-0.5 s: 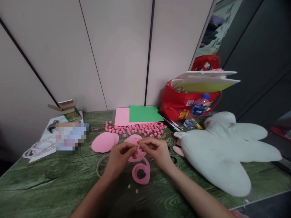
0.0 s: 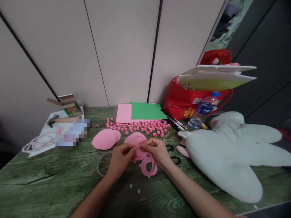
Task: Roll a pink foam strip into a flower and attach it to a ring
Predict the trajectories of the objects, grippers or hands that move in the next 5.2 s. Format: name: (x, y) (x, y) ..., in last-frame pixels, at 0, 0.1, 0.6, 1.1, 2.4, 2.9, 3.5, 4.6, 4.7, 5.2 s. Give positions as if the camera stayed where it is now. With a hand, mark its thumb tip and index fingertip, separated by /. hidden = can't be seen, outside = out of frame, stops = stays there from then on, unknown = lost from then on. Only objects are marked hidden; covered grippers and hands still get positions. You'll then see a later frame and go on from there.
pink spiral-cut foam strip: (147, 162) (147, 163) (142, 167) (141, 167) (142, 167) stops

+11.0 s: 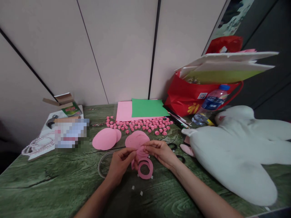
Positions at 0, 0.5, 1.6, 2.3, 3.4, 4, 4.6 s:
left hand: (138, 152)/(139, 155) (138, 152)/(140, 158) (137, 152)/(139, 156) (138, 152)/(139, 156) (140, 156)/(142, 161) (141, 155)/(142, 161) (141, 154)/(143, 156)
right hand: (146, 148)/(144, 145) (146, 147)/(145, 145) (147, 147)/(144, 144) (146, 148)/(144, 145) (142, 154)/(143, 151) (143, 153)/(143, 150) (144, 151)/(144, 148)

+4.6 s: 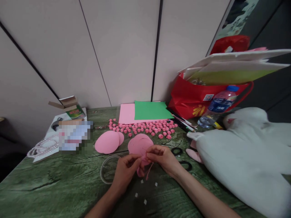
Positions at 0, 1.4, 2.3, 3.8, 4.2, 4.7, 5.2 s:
left hand: (144, 159)/(146, 162) (145, 159)/(147, 164) (145, 160)/(147, 158) (145, 160)/(146, 157) (142, 158)/(144, 155) (144, 160)/(146, 157) (145, 159)/(147, 156)

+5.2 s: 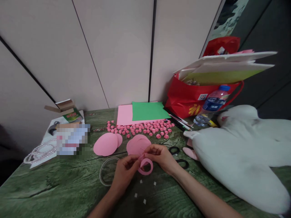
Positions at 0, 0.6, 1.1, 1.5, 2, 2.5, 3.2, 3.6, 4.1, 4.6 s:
pink spiral-cut foam strip: (145, 164) (145, 164) (146, 167) (145, 165) (139, 161) (143, 158) (137, 164) (136, 163) (135, 161) (131, 163)
left hand: (143, 160)/(145, 157) (143, 160)/(144, 158) (143, 162)/(147, 161) (144, 164)/(147, 169) (136, 157)/(137, 156) (142, 161)/(141, 156) (147, 167)/(145, 160) (143, 162)/(143, 154) (141, 160)/(137, 156) (139, 159)/(136, 161)
right hand: (146, 156)/(146, 153) (145, 156)/(144, 153) (144, 165)/(147, 157) (140, 169)/(147, 165) (139, 181)/(137, 153) (147, 153)/(147, 145) (143, 159)/(141, 158) (142, 162)/(138, 161) (141, 170)/(137, 159) (138, 180)/(133, 178)

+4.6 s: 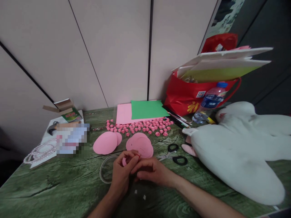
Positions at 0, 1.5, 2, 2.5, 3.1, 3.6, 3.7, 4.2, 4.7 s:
pink spiral-cut foam strip: (130, 160) (139, 156) (141, 154) (141, 154) (138, 160) (136, 162) (137, 162) (139, 158) (138, 158)
left hand: (138, 157)/(135, 159) (133, 154)/(131, 154) (133, 153)/(131, 151) (136, 156)/(135, 153) (148, 167)/(142, 153) (146, 164)/(138, 166) (146, 164)/(138, 166) (136, 155)/(134, 159) (138, 158)/(135, 161)
right hand: (137, 177)/(133, 175) (141, 163)/(141, 157) (148, 149)/(147, 148) (142, 157)/(144, 147) (142, 163)/(141, 146) (143, 160)/(136, 156) (143, 161)/(136, 152) (142, 160)/(143, 162) (135, 169)/(135, 168)

